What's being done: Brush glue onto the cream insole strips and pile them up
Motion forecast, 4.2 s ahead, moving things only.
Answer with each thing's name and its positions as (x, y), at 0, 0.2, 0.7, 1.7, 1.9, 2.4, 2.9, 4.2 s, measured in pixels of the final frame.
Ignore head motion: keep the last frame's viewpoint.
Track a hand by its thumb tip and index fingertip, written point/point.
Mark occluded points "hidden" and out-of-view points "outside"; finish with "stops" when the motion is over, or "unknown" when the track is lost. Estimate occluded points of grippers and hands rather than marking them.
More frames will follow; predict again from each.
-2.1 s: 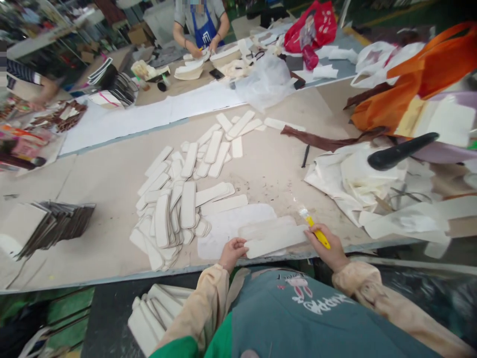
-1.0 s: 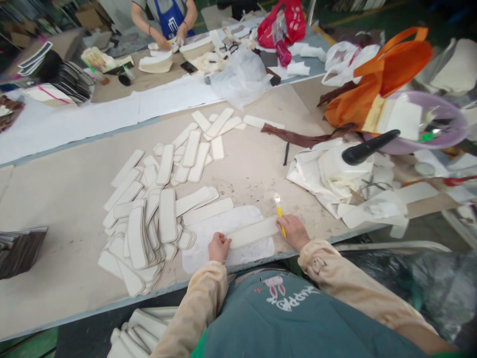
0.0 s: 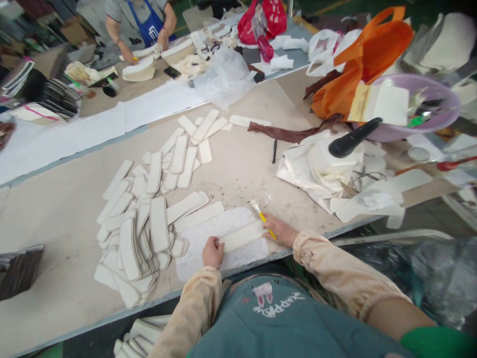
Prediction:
yellow-handled glue brush: (263, 219) (278, 219) (282, 213) (262, 217) (262, 215) (266, 210) (264, 198) (290, 200)
cream insole strip: (243, 236) (248, 233) (243, 237) (218, 226) (219, 227) (224, 226) (221, 219) (185, 150)
left hand: (222, 244)/(219, 240) (221, 244)/(218, 241) (224, 246)/(221, 236) (167, 215)/(164, 213) (169, 218)/(171, 213) (178, 218)/(180, 217) (184, 216)/(185, 214) unknown
right hand: (265, 235)/(264, 230) (273, 234)/(271, 230) (273, 237)/(279, 225) (241, 236)/(252, 226) (241, 234)/(252, 224) (246, 224)/(255, 218) (245, 208)/(256, 203) (277, 203)/(282, 200)

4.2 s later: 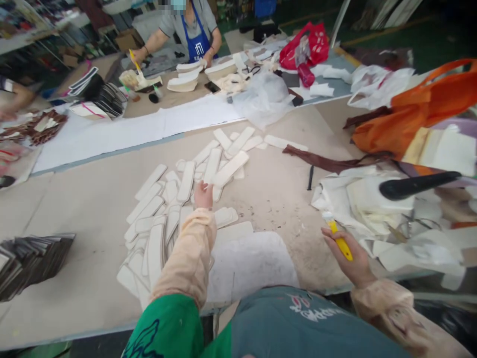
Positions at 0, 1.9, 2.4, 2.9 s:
yellow-handled glue brush: (338, 238) (384, 234) (388, 236) (388, 236)
right hand: (329, 242)/(335, 240) (423, 268)/(419, 249) outside outside

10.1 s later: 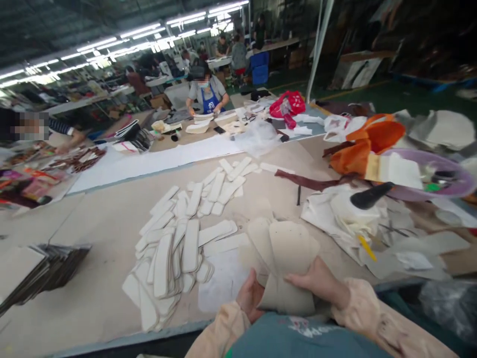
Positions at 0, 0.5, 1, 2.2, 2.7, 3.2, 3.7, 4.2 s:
stack of beige cut pieces: (283, 261) (222, 253) (221, 262) (226, 264) (231, 256) (228, 258) (232, 262) (230, 268)
left hand: (259, 273)/(279, 267) (233, 267)/(234, 265) unknown
right hand: (290, 277)/(287, 254) (238, 257)/(234, 253) (245, 265)/(234, 260) (257, 265)/(245, 264) (265, 253)/(254, 247) (252, 256)/(246, 239) (255, 257)/(246, 240) (249, 262)/(241, 253)

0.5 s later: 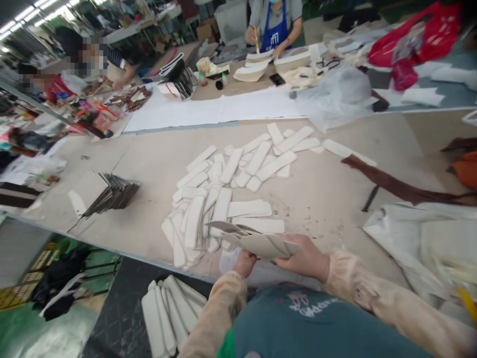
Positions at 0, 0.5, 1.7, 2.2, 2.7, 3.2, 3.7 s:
stack of beige cut pieces: (255, 241) (251, 247) (254, 249) (260, 242) (257, 244) (261, 248) (256, 253)
right hand: (277, 257)/(272, 250) (276, 261)/(265, 250) (290, 265)/(276, 258) (301, 254)/(288, 242) (286, 252)/(280, 230) (288, 254)/(282, 232) (279, 255)/(271, 242)

